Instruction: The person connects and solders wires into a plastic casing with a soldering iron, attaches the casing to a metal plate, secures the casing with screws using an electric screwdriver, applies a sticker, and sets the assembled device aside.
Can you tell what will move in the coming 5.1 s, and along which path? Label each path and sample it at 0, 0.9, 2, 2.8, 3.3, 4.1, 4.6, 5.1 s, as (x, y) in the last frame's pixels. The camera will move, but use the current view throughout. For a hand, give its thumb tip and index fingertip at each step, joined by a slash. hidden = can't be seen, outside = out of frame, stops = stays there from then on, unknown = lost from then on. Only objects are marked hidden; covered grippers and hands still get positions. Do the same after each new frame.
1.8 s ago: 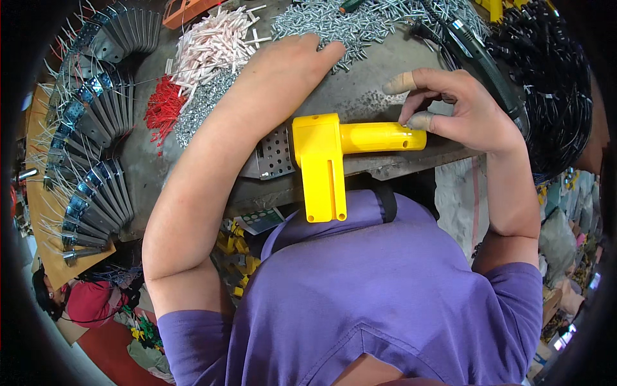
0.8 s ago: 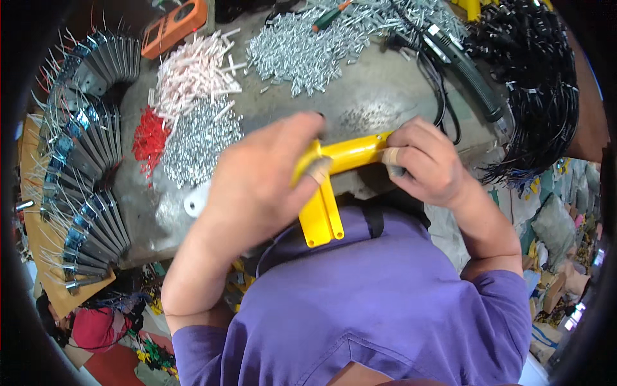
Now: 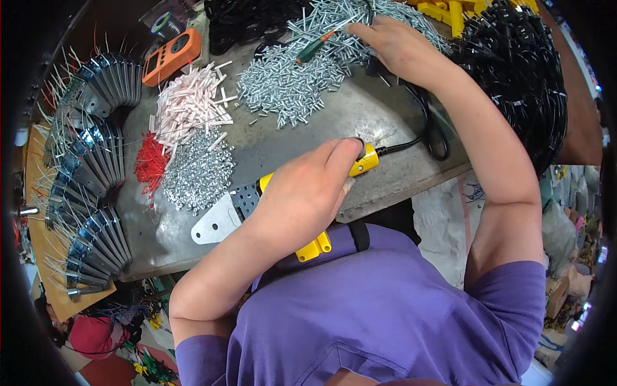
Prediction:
yellow-handled welding tool with metal plate and cord: (289, 188) (289, 197) (289, 197) (304, 187) (306, 185) (315, 150) (318, 150) (324, 147)
dark green electric screwdriver: (443, 96) (443, 96) (439, 76) (473, 159) (477, 132) (466, 213) (439, 221) (393, 261)
left hand: (344, 184)/(352, 153) (329, 139)/(327, 114) (329, 147)/(310, 130) (315, 250)/(322, 213) (326, 253)/(327, 214) (338, 207)/(334, 168) (323, 210)/(341, 166) (332, 208)/(339, 168)
right hand: (377, 43)/(351, 27) (381, 130)/(372, 111) (451, 100)/(461, 75) (434, 203)/(405, 106) (476, 202)/(423, 90) (424, 305)/(389, 232) (367, 287)/(347, 234) (265, 304)/(297, 222)

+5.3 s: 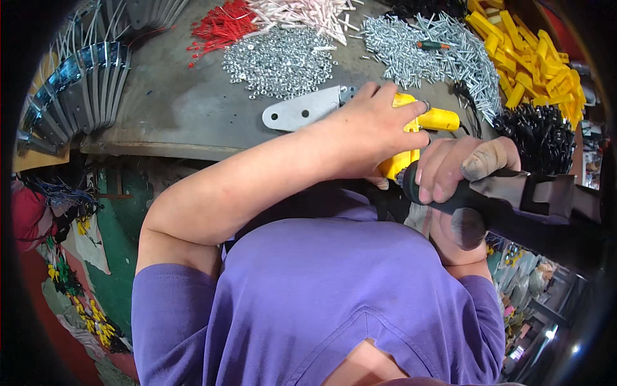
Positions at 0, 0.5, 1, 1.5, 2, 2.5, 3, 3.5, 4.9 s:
yellow-handled welding tool with metal plate and cord: (405, 116) (404, 135) (403, 139) (389, 139) (380, 139) (382, 140) (385, 143) (383, 140) (389, 143)
dark green electric screwdriver: (496, 207) (524, 89) (505, 80) (522, 135) (484, 165) (487, 154) (486, 147) (486, 143) (481, 139)
left hand: (382, 165)/(417, 138) (390, 196)/(418, 164) (391, 201)/(416, 164) (385, 209)/(412, 180) (359, 168)/(363, 105) (362, 170)/(369, 108) (360, 167)/(371, 111) (362, 172)/(369, 109) (366, 165)/(380, 109)
right hand: (451, 201)/(470, 182) (519, 101)/(499, 34) (483, 89)/(452, 41) (558, 154)/(549, 122) (519, 176)/(505, 156) (521, 163)/(508, 145) (521, 153)/(510, 138) (522, 151)/(508, 135) (514, 139)/(501, 128)

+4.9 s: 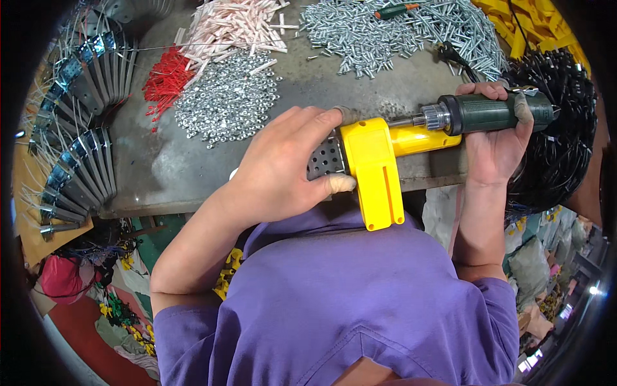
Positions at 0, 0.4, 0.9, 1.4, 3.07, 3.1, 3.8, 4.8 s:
dark green electric screwdriver: (485, 113) (487, 119) (486, 117) (486, 118) (489, 152) (489, 151) (488, 151) (508, 92)
left hand: (343, 181)/(341, 116) (278, 88)/(289, 62) (317, 146)/(320, 104) (320, 154)/(322, 133) (312, 171)/(316, 142) (312, 171)/(315, 141) (323, 176)/(321, 162) (304, 195)/(298, 146)
right hand: (526, 107)/(508, 94) (528, 116)/(508, 100) (531, 116)/(513, 99) (531, 118)/(513, 100) (534, 153)/(515, 133) (534, 154)/(516, 132) (533, 152)/(515, 133) (487, 82)/(493, 71)

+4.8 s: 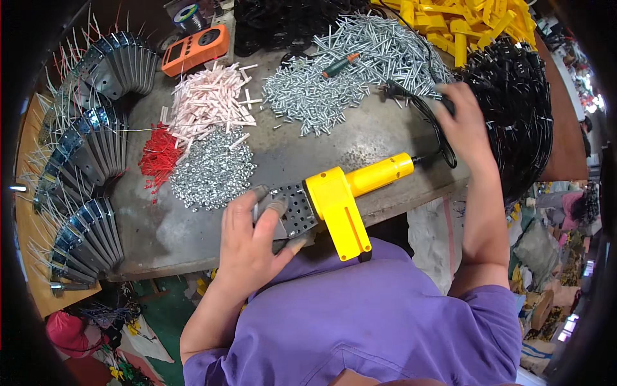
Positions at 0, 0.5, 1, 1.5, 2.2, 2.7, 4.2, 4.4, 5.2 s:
yellow-handled welding tool with metal plate and cord: (330, 193) (306, 174) (223, 154) (222, 137) (222, 137) (212, 141) (204, 167) (150, 281) (210, 360)
dark green electric screwdriver: (451, 108) hidden hidden hidden (470, 132) stops
small round green sticker: hidden hidden hidden hidden (257, 269) hidden hidden (119, 300) hidden
left hand: (292, 244)/(279, 204) (254, 239)/(224, 215) (181, 221)/(162, 205) (214, 273)/(192, 268) (262, 277)/(221, 253) (220, 235)/(183, 219) (207, 224)/(164, 211) (128, 335)/(89, 301) (231, 352)/(221, 347)
right hand: (435, 104)/(439, 91) outside (219, 13)/(216, 5) (189, 53)/(177, 28) (279, 269)/(249, 263) (211, 154)/(191, 121) outside (94, 171)/(95, 146) (139, 211)/(135, 208)

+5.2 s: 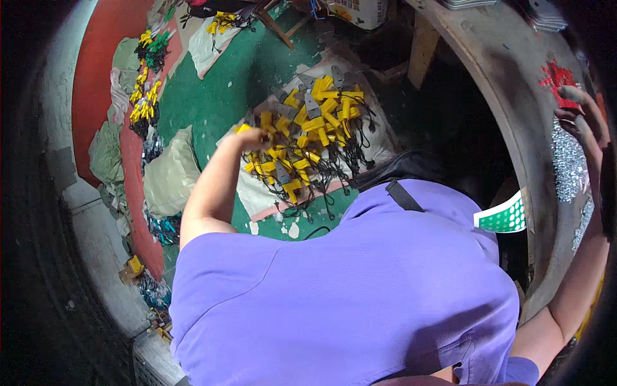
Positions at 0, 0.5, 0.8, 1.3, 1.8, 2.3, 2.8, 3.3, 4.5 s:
metal heating plate with two white wires: hidden outside (464, 2) (515, 68) (526, 202) (538, 213) (534, 226) (535, 228) (539, 229)
black plastic spacer ring: hidden hidden hidden hidden (601, 167) (548, 268) (547, 264) (534, 252) hidden
left hand: (269, 153)/(266, 137) (383, 45)/(374, 19) outside (518, 104)/(542, 67) (512, 220)/(543, 208) (528, 231)/(563, 216) (522, 250)/(557, 240) (518, 257)/(549, 246) (527, 249)/(539, 248)
right hand: (577, 115)/(564, 91) (573, 168)/(570, 141) (570, 217)/(571, 195) (597, 177)/(601, 170) (594, 189)/(598, 183) (543, 296)/(567, 264) (537, 275)/(552, 261) unknown

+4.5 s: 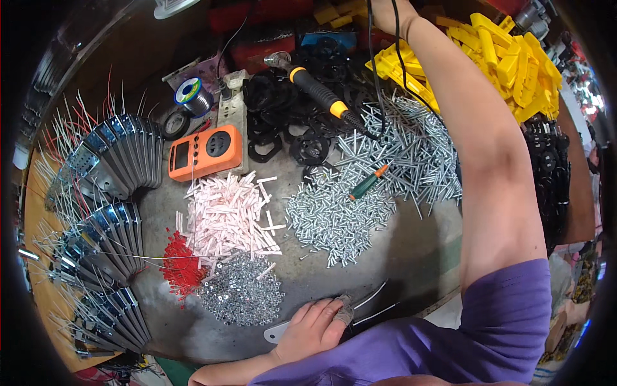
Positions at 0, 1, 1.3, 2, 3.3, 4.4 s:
metal heating plate with two white wires: (316, 323) (316, 322) (316, 318) (299, 304) stops
yellow plastic casing half: hidden (405, 55) (477, 73) (357, 346) stops
long silver bolts: hidden hidden hidden hidden (415, 180) (391, 343)
left hand: (337, 331)/(343, 314) (341, 330)/(343, 311) (349, 330)/(341, 301) (344, 360)/(338, 328) (345, 359)/(340, 331) (340, 363)/(334, 319)
right hand: (372, 13)/outside (404, 69)/(414, 53) (468, 54)/(458, 37) (438, 190)/(427, 176) (434, 188)/(412, 174) (384, 341)/(385, 343)

